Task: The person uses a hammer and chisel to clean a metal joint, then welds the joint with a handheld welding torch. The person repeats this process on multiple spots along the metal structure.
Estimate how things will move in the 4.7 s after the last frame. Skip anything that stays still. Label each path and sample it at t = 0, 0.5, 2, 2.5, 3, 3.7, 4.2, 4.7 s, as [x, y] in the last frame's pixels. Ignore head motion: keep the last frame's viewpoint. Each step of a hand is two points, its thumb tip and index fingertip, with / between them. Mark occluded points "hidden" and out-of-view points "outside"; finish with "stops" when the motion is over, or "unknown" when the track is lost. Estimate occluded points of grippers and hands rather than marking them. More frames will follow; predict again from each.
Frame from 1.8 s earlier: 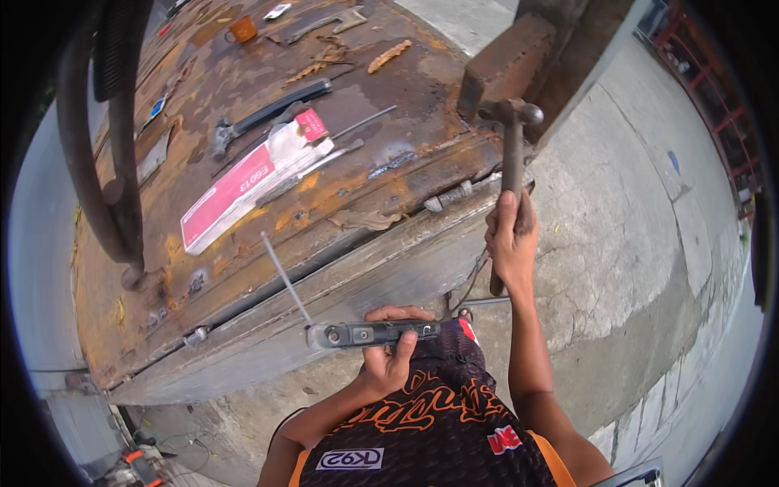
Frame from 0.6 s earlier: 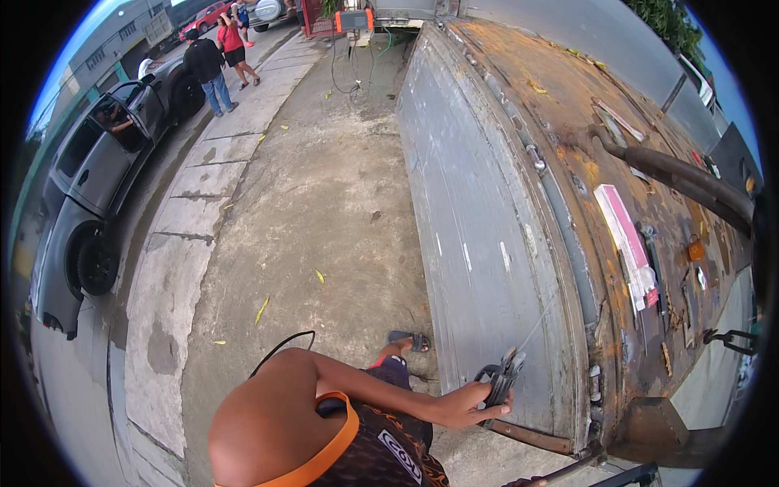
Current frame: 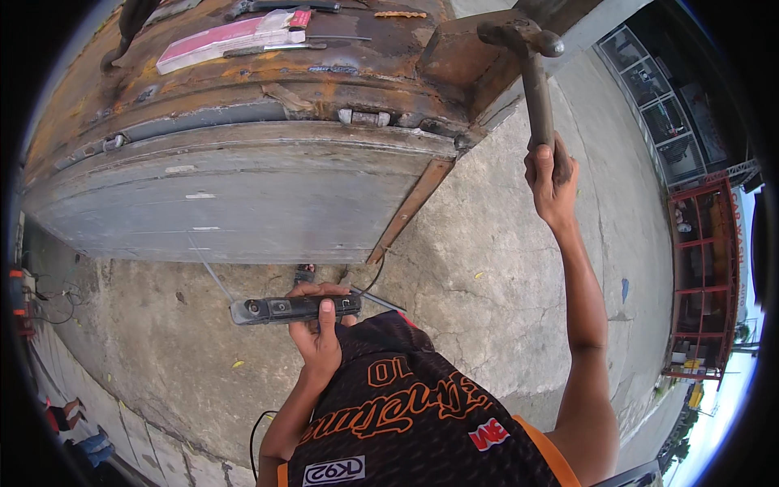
ball-peen hammer with brown handle: [538, 103] [515, 106] [460, 119] [479, 98] [421, 125] [358, 13] [368, 24] [368, 24]
black welding electrode holder with rod: [295, 308] [292, 316] [296, 311] [302, 308] [295, 314] [279, 234] [326, 218] [479, 257]
left hand: [329, 299]/[318, 285] [323, 308]/[314, 295] [330, 303]/[317, 292] [338, 301]/[326, 287] [328, 306]/[318, 294] [300, 249]/[307, 229] [333, 238]/[348, 241] [441, 325]/[448, 272]
right hand: [539, 147]/[530, 158] [492, 141]/[494, 138] [476, 137]/[482, 149] [482, 129]/[480, 160] [427, 156]/[433, 176] [366, 17]/[376, 1] [329, 252]/[354, 235] [454, 263]/[462, 259]

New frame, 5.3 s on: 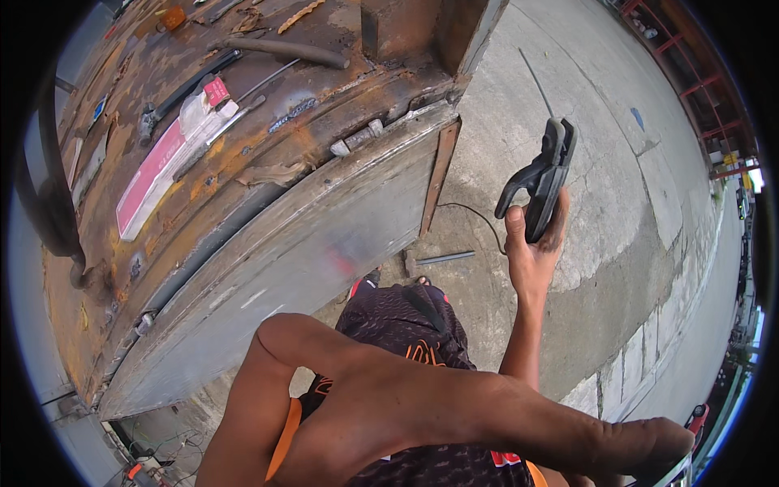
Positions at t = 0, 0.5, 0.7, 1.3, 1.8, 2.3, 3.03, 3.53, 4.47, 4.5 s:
black welding electrode holder with rod: [548, 180] [465, 152] [456, 139] [433, 123] [426, 120] [444, 121] [442, 123] [433, 136] [351, 196] [347, 198]
left hand: outside [69, 367]/outside [332, 190]/[455, 181] [410, 159]/[419, 139] [411, 161]/[419, 140] [411, 166]/[413, 137] [418, 178]/[419, 141] [413, 200]/[408, 149] [363, 204]/[362, 185] [351, 203]/[351, 185]
right hand: [504, 203]/[549, 177] [447, 174]/[477, 144] [444, 159]/[475, 120] [425, 152]/[450, 109] [420, 150]/[446, 107] [431, 141]/[462, 110] [432, 143]/[463, 108] [422, 163]/[451, 120] [366, 212]/[377, 155] [361, 212]/[367, 155]

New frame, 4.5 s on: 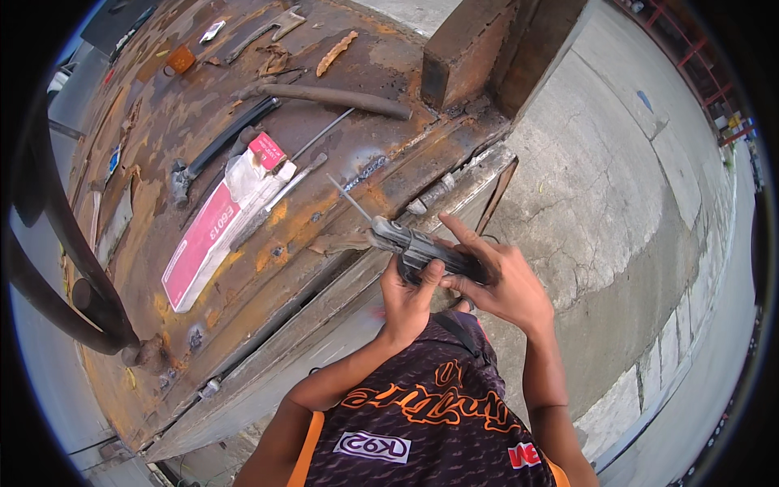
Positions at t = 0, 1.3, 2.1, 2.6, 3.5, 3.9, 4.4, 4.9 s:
ball-peen hammer with brown handle: [329, 96] [329, 96] [329, 96] [329, 96] [329, 96] [297, 86] [621, 250] [519, 282]
black welding electrode holder with rod: [424, 250] [468, 212] [528, 267] [493, 218] stops
steel chisel: [280, 195] [280, 195] [231, 277] [203, 340] [295, 380] [279, 356] [520, 164] [446, 180]
left hand: [440, 262]/[433, 242] [437, 273]/[418, 222] [193, 247]/[179, 233] [224, 355]/[198, 348] [315, 400]/[307, 375] [287, 369]/[291, 338] [517, 158]/[536, 151] [451, 170]/[469, 159]
right hand: [449, 270]/[449, 213] [462, 279]/[458, 249] [519, 267]/[517, 268] [500, 278]/[501, 279] [388, 137]/[387, 126] [311, 101]/[320, 89] [596, 270]/[601, 255] [511, 309]/[526, 265]

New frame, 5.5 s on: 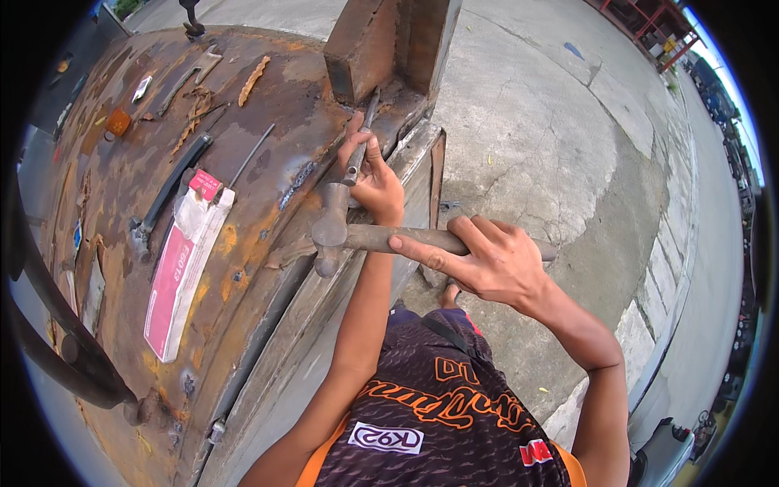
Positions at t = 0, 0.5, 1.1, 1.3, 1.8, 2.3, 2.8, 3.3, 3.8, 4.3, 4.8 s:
ball-peen hammer with brown handle: [408, 240] [425, 224] [424, 256] [423, 253] [427, 223] [425, 274] [407, 252] [406, 218] [545, 98] [548, 96] [558, 81]
steel chisel: [363, 136] [368, 131] [359, 140] [364, 141] [373, 131] [348, 120] [352, 115] [359, 98] [412, 50] [408, 53] [404, 48]
left hand: [373, 139]/[368, 135] [377, 137]/[371, 132] [372, 139]/[366, 134] [373, 138]/[368, 134] [382, 134]/[375, 129] [357, 119]/[347, 112] [358, 121]/[368, 107] [370, 99]/[380, 86] [416, 62]/[418, 47] [412, 60]/[408, 51] [416, 49]/[412, 38]
right hand: [443, 278]/[395, 250] [454, 249]/[410, 231] [457, 272]/[402, 271] [464, 261]/[414, 255] [455, 263]/[409, 242] [456, 296]/[427, 279] [433, 260]/[402, 251] [427, 243]/[399, 217] [539, 144]/[557, 86] [528, 88]/[520, 35] [540, 91]/[540, 40]

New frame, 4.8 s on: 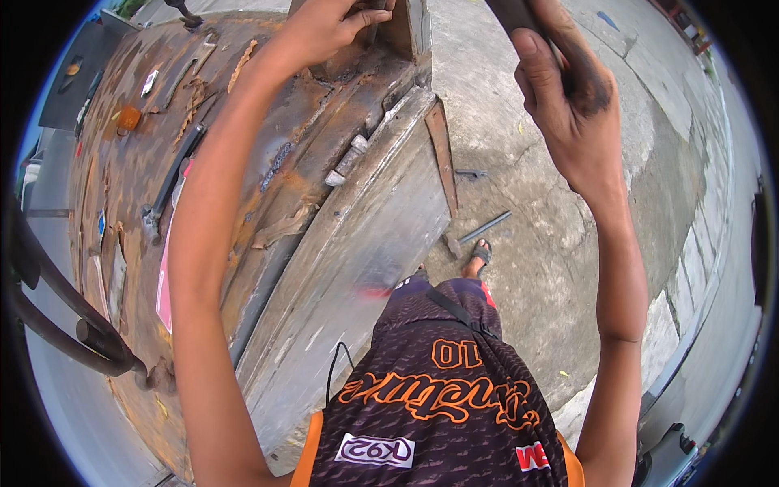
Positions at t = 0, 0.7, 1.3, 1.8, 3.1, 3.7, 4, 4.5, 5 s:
ball-peen hammer with brown handle: [517, 18] [544, 19] [536, 8] [538, 27] [486, 13] [509, 13] [587, 41] [553, 60] [529, 62]
steel chisel: [371, 15] [377, 11] [369, 11] [368, 11] [370, 4] [379, 5] [377, 9] [338, 35] [416, 67]
left hand: [384, 13]/[380, 2] [391, 9]/outside [378, 14]/[375, 6] [378, 15]/[370, 8] [380, 4]/outside [394, 17]/[394, 2] [386, 19]/[390, 11] [356, 27]/[349, 25] [418, 61]/[413, 48]
right hand: [512, 39]/outside [511, 10]/outside [532, 14]/outside [518, 44]/outside [501, 42]/outside [520, 28]/outside [587, 57]/[586, 8] [555, 77]/[558, 31] [533, 91]/[536, 41]

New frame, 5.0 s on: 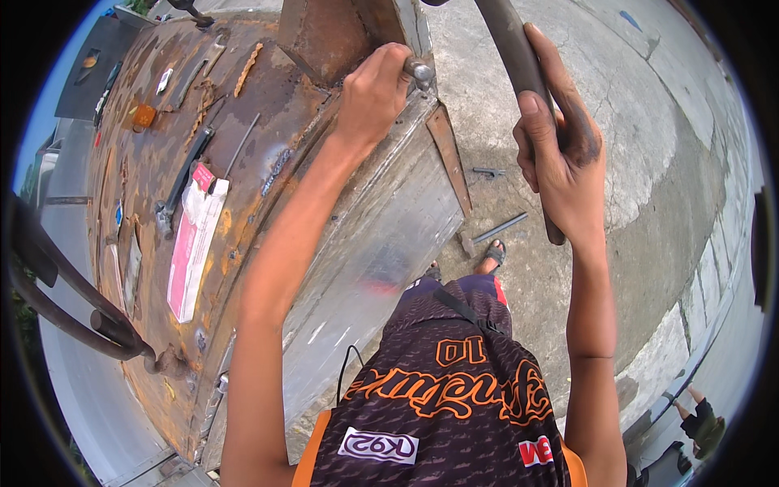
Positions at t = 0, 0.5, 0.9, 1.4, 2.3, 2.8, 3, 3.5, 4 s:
ball-peen hammer with brown handle: [521, 67] [548, 77] [564, 99] [581, 194] [517, 161] [566, 162] [581, 166] [574, 181] [534, 144]
steel chisel: [413, 72] [413, 88] [446, 99] [444, 77] [443, 82] [455, 79] [443, 69] [436, 74] [419, 64]
left hand: [415, 65]/[408, 52] [401, 85]/[411, 67] [440, 107]/[453, 91] [440, 79]/[452, 64] [428, 83]/[449, 67] [440, 84]/[455, 61] [428, 76]/[441, 54] [424, 74]/[439, 52] [422, 68]/[418, 46]
right hand: [523, 100]/[531, 43] [546, 118]/[559, 69] [558, 144]/[583, 98] [544, 223]/[595, 183] [499, 194]/[543, 163] [544, 194]/[581, 158] [559, 196]/[598, 163] [529, 204]/[570, 156] [515, 184]/[550, 141]

